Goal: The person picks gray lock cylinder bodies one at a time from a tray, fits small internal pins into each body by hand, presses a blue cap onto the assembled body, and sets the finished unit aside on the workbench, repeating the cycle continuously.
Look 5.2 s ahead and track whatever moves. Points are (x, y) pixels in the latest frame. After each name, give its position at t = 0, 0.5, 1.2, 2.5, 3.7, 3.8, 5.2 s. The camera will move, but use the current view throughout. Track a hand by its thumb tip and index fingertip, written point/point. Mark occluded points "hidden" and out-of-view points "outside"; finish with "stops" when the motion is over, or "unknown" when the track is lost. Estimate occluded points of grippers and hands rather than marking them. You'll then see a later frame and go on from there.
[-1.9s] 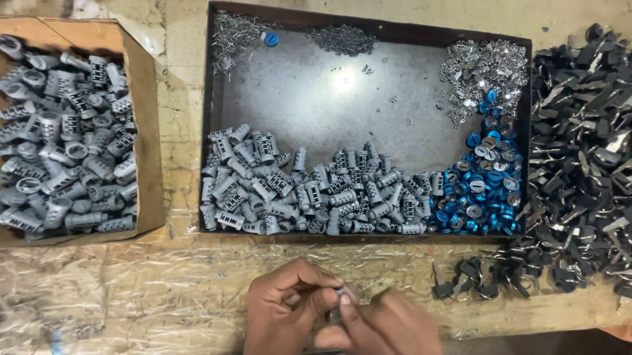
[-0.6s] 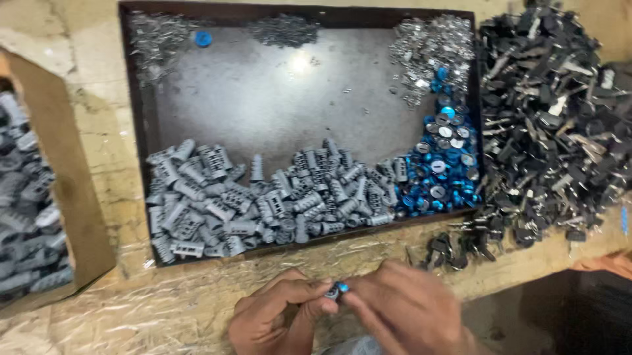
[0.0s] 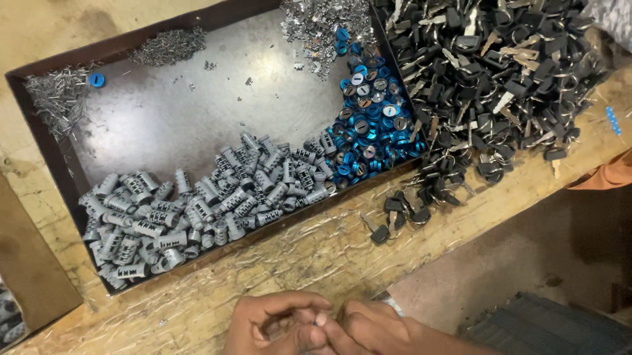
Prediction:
gray lock cylinder body: (302, 299) (301, 310) (283, 303) (287, 305) hidden hidden hidden
blue cap: (306, 296) (308, 309) (294, 303) (293, 302) (279, 268) (278, 270) hidden
black-headed keys on a ring: (381, 232) (381, 232) hidden (331, 297) (307, 266) (305, 263) hidden
left hand: (320, 333)/(324, 310) (305, 315)/(307, 299) (296, 306)/(295, 291) (287, 307)/(302, 294) (279, 270)/(280, 259) (281, 272)/(281, 262) (323, 329)/(303, 347)
right hand: (332, 339)/(317, 318) (415, 258)/(422, 224) (323, 295)/(326, 297) (349, 294)/(337, 278) (318, 253)/(314, 244) (316, 252)/(312, 242) (374, 323)/(390, 337)

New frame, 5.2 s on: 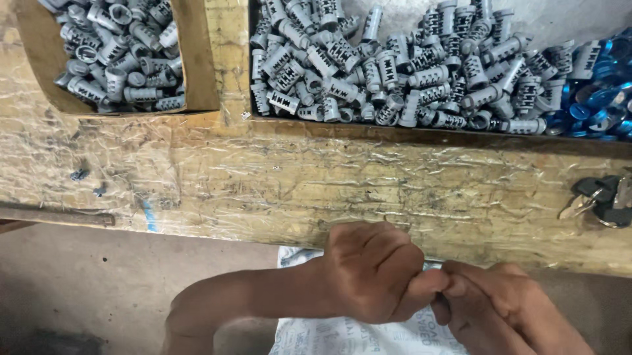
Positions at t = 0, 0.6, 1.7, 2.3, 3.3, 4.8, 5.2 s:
black-headed keys on a ring: hidden hidden (482, 168) (495, 164) stops
left hand: (446, 274)/(403, 274) (454, 218)/(438, 225) (483, 210)/(479, 207) (407, 174)/(406, 174) (456, 211)/(447, 210) (413, 166)/(416, 171) (438, 186)/(452, 187)
right hand: (450, 287)/(457, 307) (464, 242)/(441, 243) (497, 184)/(501, 175) outside (485, 210)/(488, 199) (431, 70)/(448, 57) (459, 214)/(475, 221)

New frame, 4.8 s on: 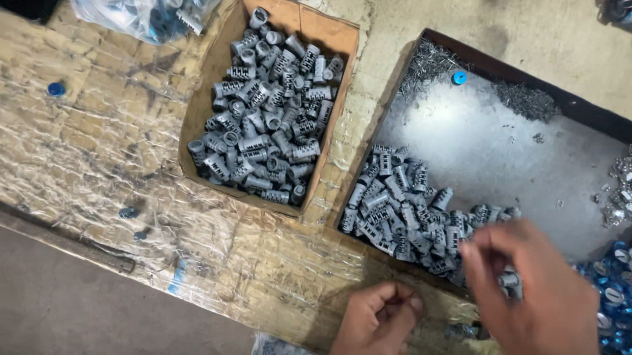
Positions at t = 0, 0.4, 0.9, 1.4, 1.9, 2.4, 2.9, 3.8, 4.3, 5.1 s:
gray lock cylinder body: hidden hidden hidden hidden hidden outside outside (393, 317) (409, 326) outside
left hand: (421, 303)/(422, 307) (450, 337)/(458, 340) outside (421, 317)/(421, 326) (426, 312)/(428, 321) (474, 350)/outside outside (386, 313)/(391, 305) (410, 328)/(406, 318) outside
right hand: (468, 249)/(482, 246) outside outside (504, 220)/(501, 219) (488, 185)/(492, 170) outside/(487, 336) outside/(478, 350) outside (621, 236)/outside outside

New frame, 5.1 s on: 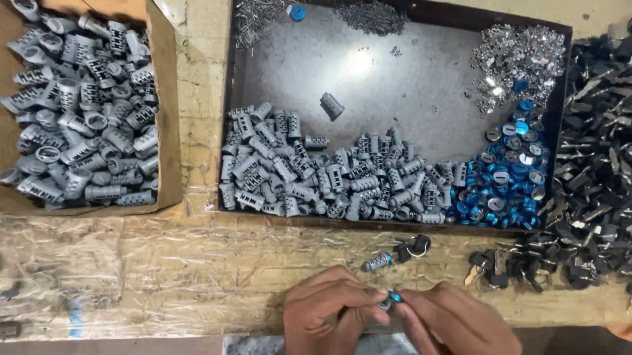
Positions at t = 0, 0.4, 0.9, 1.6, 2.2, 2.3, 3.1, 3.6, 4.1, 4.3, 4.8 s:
black-headed keys on a ring: (412, 248) (412, 248) (412, 248) (398, 302) hidden hidden hidden hidden hidden hidden hidden
gray lock cylinder body: (384, 304) (369, 305) (350, 306) (345, 291) hidden hidden hidden hidden hidden hidden hidden
blue cap: (395, 297) outside (357, 304) (352, 289) (355, 293) hidden hidden hidden hidden hidden hidden
left hand: (376, 300)/(377, 296) (371, 348)/(369, 326) (353, 309)/(364, 296) (355, 295)/(360, 280) (335, 300)/(352, 286) (347, 298)/(349, 299) (345, 255)/(350, 257) (381, 287)/(389, 286) (349, 258)/(346, 245) (341, 253)/(340, 251) (383, 272)/(382, 269)
right hand: (406, 301)/(413, 293) outside/(381, 329) (434, 264)/(432, 251) (394, 305)/(403, 295) (370, 300)/(370, 292) (366, 297)/(367, 290) (437, 120)/(442, 114) (402, 283)/(392, 268) (381, 59)/(382, 44) (368, 47)/(371, 35) (433, 273)/(420, 270)

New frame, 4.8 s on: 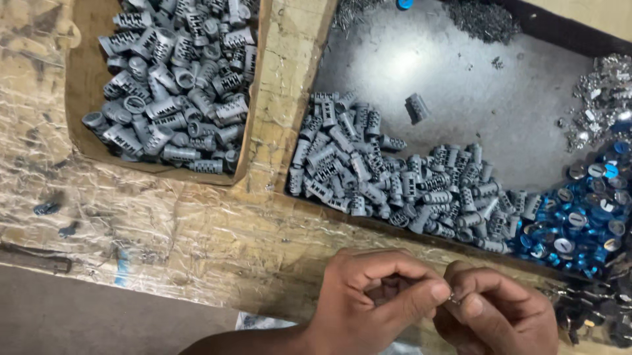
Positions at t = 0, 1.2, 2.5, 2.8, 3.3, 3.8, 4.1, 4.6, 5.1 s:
gray lock cylinder body: (417, 107) (417, 107) (417, 107) (417, 107) (417, 107) (417, 107) (438, 87) (467, 290) (447, 303)
left hand: (436, 293)/(435, 289) (384, 249)/(380, 256) (405, 276)/(413, 278) (418, 297)/(428, 298) (414, 300)/(424, 303) (385, 262)/(389, 267) (366, 254)/(371, 264) (444, 290)/(457, 301) (442, 298)/(439, 309)
right hand: (474, 300)/(459, 293) (397, 45)/(384, 27) (417, 289)/(431, 298) (436, 304)/(445, 318) (427, 311)/(444, 316) (430, 202)/(426, 205) (430, 105)/(436, 84) (471, 289)/(486, 268) (443, 305)/(452, 285)

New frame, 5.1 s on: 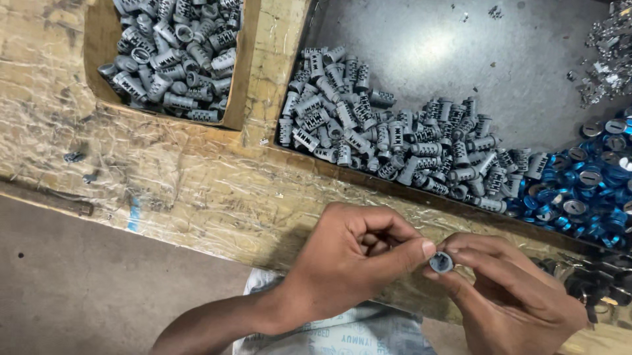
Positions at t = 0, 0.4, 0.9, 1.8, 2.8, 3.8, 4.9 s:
gray lock cylinder body: (440, 262) (434, 261) (424, 259) (404, 244) (352, 211) hidden (346, 215)
blue cap: outside outside outside outside (411, 22) hidden (348, 209)
left hand: (427, 248)/(426, 261) (414, 254)/(407, 260) (396, 250)/(386, 258) (390, 251)/(379, 234) (344, 202)/(346, 194) (367, 282)/(376, 258) (346, 214)/(350, 202)
right hand: (440, 271)/(450, 249) (437, 271)/(451, 249) (430, 272)/(439, 250) (402, 243)/(416, 225) (418, 37)/(425, 36) (411, 301)/(403, 280) (376, 6)/outside

